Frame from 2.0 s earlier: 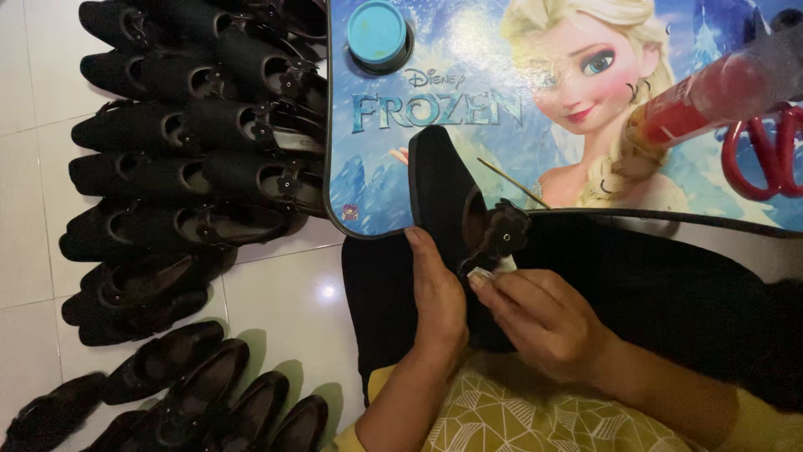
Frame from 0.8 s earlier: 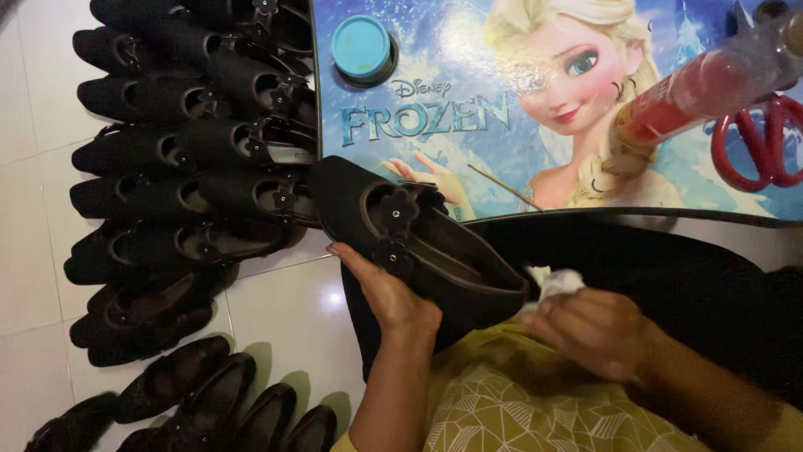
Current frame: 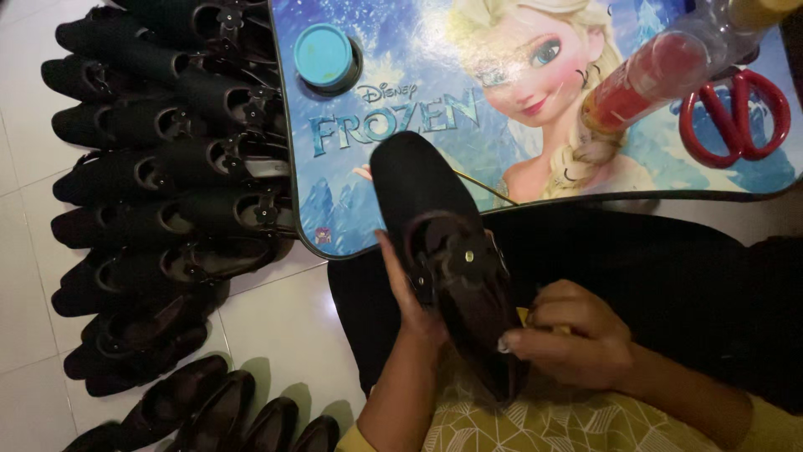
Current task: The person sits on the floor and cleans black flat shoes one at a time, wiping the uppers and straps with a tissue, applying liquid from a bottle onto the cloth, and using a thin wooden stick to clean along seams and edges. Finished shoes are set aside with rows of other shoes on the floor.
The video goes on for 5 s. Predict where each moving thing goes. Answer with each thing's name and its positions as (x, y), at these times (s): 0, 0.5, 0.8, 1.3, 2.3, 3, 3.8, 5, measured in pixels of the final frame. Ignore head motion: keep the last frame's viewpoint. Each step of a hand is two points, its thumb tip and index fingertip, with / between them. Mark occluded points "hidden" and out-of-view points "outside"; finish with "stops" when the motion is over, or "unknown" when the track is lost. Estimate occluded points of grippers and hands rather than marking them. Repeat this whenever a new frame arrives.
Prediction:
black flat shoe with flower strap: (449, 257) (443, 273) (467, 291) (449, 279) (457, 238) (494, 276) (430, 321) (464, 281)
white wiping cloth: (504, 344) (536, 290) (525, 276) (578, 257) (610, 249) (580, 258) (790, 115) hidden
plastic bottle with red label and yellow cap: (665, 68) (665, 68) (665, 68) (665, 68) (665, 68) (665, 68) (665, 68) (620, 91)
left hand: (384, 239)/(460, 226) (454, 252)/(482, 277) (449, 224)/(491, 223) (394, 221)/(454, 216) (421, 222)/(437, 204) (458, 303)/(474, 237) (383, 314)/(415, 295) (487, 321)/(437, 238)
right hand: (525, 338)/(524, 333) (548, 280)/(551, 264) (526, 270)/(529, 261) (567, 250)/(566, 227) (595, 240)/(585, 229) (562, 270)/(560, 248) (621, 179)/(630, 159) (586, 113)/(641, 52)

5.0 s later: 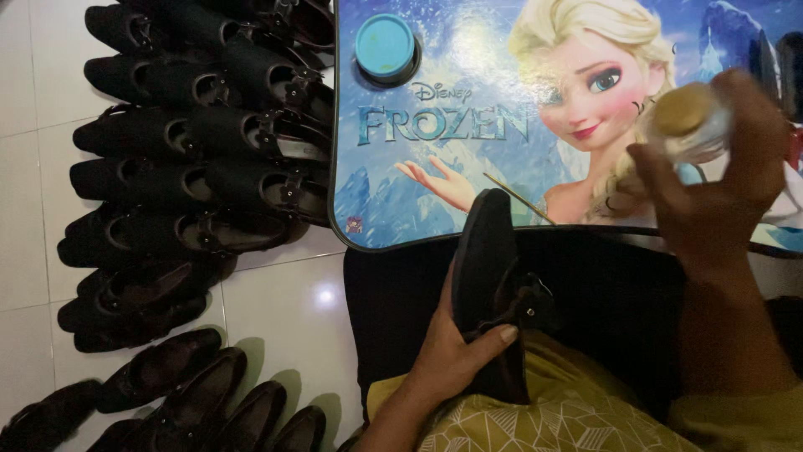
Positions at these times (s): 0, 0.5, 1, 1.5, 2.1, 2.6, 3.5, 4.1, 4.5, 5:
black flat shoe with flower strap: (494, 291) (516, 292) (522, 290) (517, 292) (515, 290) (512, 291) (448, 273) (434, 283) stops
white wiping cloth: hidden (781, 208) (781, 208) (781, 208) (781, 208) (781, 208) (781, 208) (741, 174) (646, 206) (567, 186)
plastic bottle with red label and yellow cap: (684, 132) (667, 168) (701, 163) (657, 194) (656, 222) (652, 223) (770, 102) (740, 112) stops
left hand: (513, 333)/(472, 245) (533, 335)/(493, 240) (544, 333)/(495, 241) (535, 329)/(491, 240) (535, 326)/(493, 245) (533, 325)/(495, 245) (443, 285)/(436, 254) (419, 291)/(418, 266) (430, 296)/(428, 267) (433, 296)/(427, 264)
right hand: (645, 148)/(717, 99) (613, 196)/(613, 171) (630, 196)/(618, 176) (629, 215)/(646, 164) (611, 254)/(596, 238) (605, 253)/(594, 229) (693, 147)/outside (717, 180)/(753, 156) (650, 216)/(646, 199) (567, 208)/(559, 187)

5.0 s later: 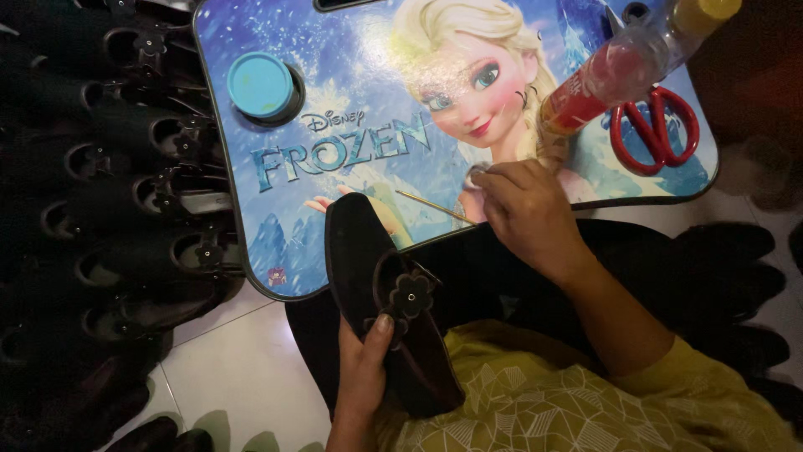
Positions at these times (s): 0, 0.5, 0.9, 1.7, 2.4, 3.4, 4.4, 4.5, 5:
black flat shoe with flower strap: (389, 301) (399, 298) (401, 296) (408, 302) stops
white wiping cloth: (477, 180) (472, 210) (485, 191) (522, 196) stops
thin wooden stick: (434, 207) (434, 207) (434, 207) (447, 204) (412, 245) stops
left hand: (383, 316)/(372, 283) (402, 312)/(380, 273) (414, 311)/(387, 267) (420, 322)/(390, 264) stops
right hand: (488, 197)/(475, 179) (479, 202)/(478, 192) (481, 211)/(475, 190) (486, 226)/(472, 203) (433, 250)/(432, 237) (437, 243)/(428, 242) (435, 257)/(434, 240) (436, 257)/(435, 241) (440, 248)/(433, 241)

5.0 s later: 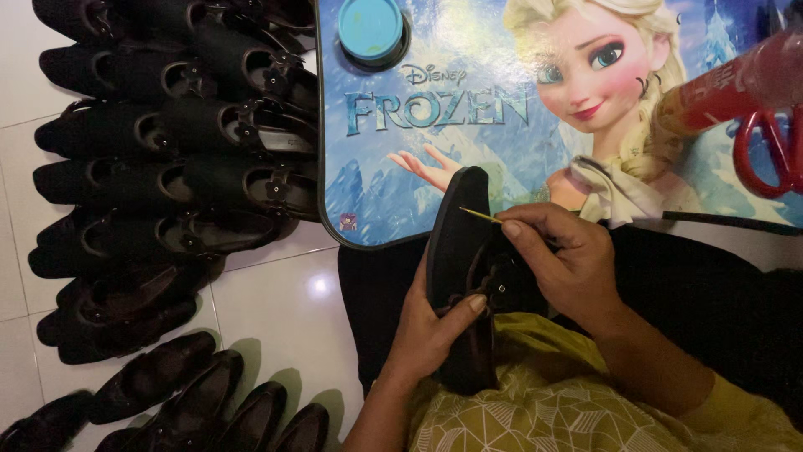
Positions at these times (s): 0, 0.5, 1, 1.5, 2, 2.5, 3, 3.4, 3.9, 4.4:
right hand: (513, 228)/(506, 220) (511, 230)/(511, 217) (513, 225)/(505, 221) (519, 218)/(501, 235) (508, 232)/(507, 216) stops

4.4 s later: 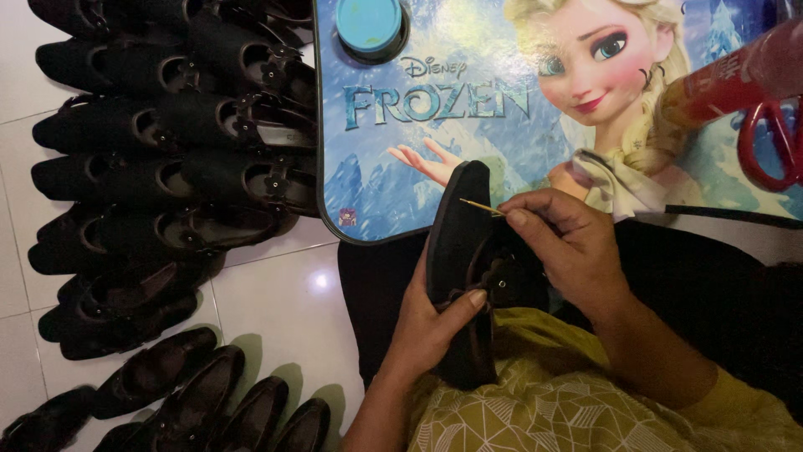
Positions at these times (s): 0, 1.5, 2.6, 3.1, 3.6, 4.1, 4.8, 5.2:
black flat shoe with flower strap: (464, 271) (463, 273) (470, 276) (469, 278) (468, 279) (459, 307) (465, 275) (459, 267)
thin wooden stick: (496, 211) (494, 214) (499, 252) (497, 251) (498, 252) (487, 227) (537, 142) (535, 165)
left hand: (481, 296)/(449, 226) (481, 296)/(448, 226) (474, 291)/(467, 253) (474, 294)/(466, 251) (473, 295)/(466, 253) (466, 309)/(480, 251) (498, 335)/(483, 313) (492, 270)/(487, 260)
right hand: (518, 219)/(507, 214) (515, 217)/(503, 214) (522, 263)/(513, 249) (520, 258)/(513, 246) (522, 256)/(513, 250) (513, 218)/(506, 217) (544, 153)/(546, 161) (545, 178)/(545, 181)

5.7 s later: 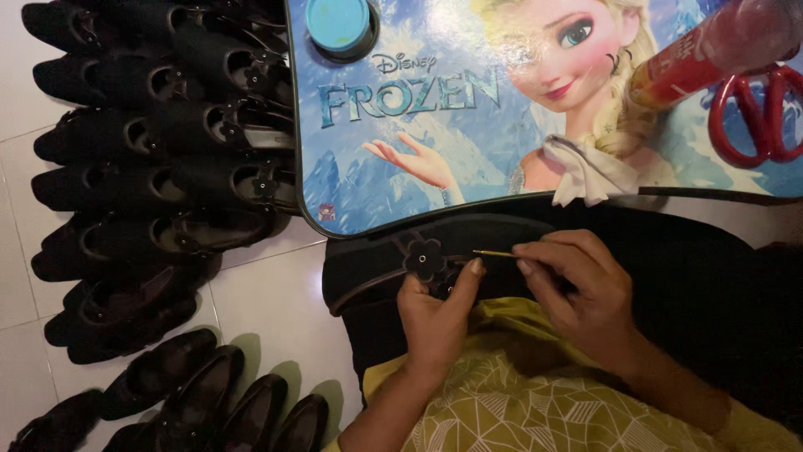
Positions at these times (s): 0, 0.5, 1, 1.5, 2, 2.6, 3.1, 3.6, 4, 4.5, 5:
black flat shoe with flower strap: (437, 257) (438, 260) (439, 259) (440, 259) (440, 259) (438, 260) (429, 268) stops
thin wooden stick: (506, 255) (507, 257) (506, 259) (513, 264) (507, 259) (506, 260) (535, 271) (522, 282) (518, 285) (516, 289) (515, 294)
left hand: (475, 267)/(471, 258) (481, 269)/(477, 260) (481, 270)/(475, 262) (481, 267)/(474, 260) (480, 266)/(475, 260) (480, 265)/(475, 259) (485, 293)/(465, 284) (493, 311)/(472, 296) (490, 312)/(479, 303) (489, 311)/(488, 300) (489, 312)/(481, 303)
right hand: (526, 262)/(527, 247) (525, 268)/(525, 253) (525, 273)/(518, 253) (533, 273)/(520, 256) (520, 271)/(519, 255) (521, 271)/(515, 254) (556, 281)/(550, 268) (543, 292)/(541, 277) (539, 295)/(535, 281) (539, 298)/(533, 285) (538, 300)/(529, 287)

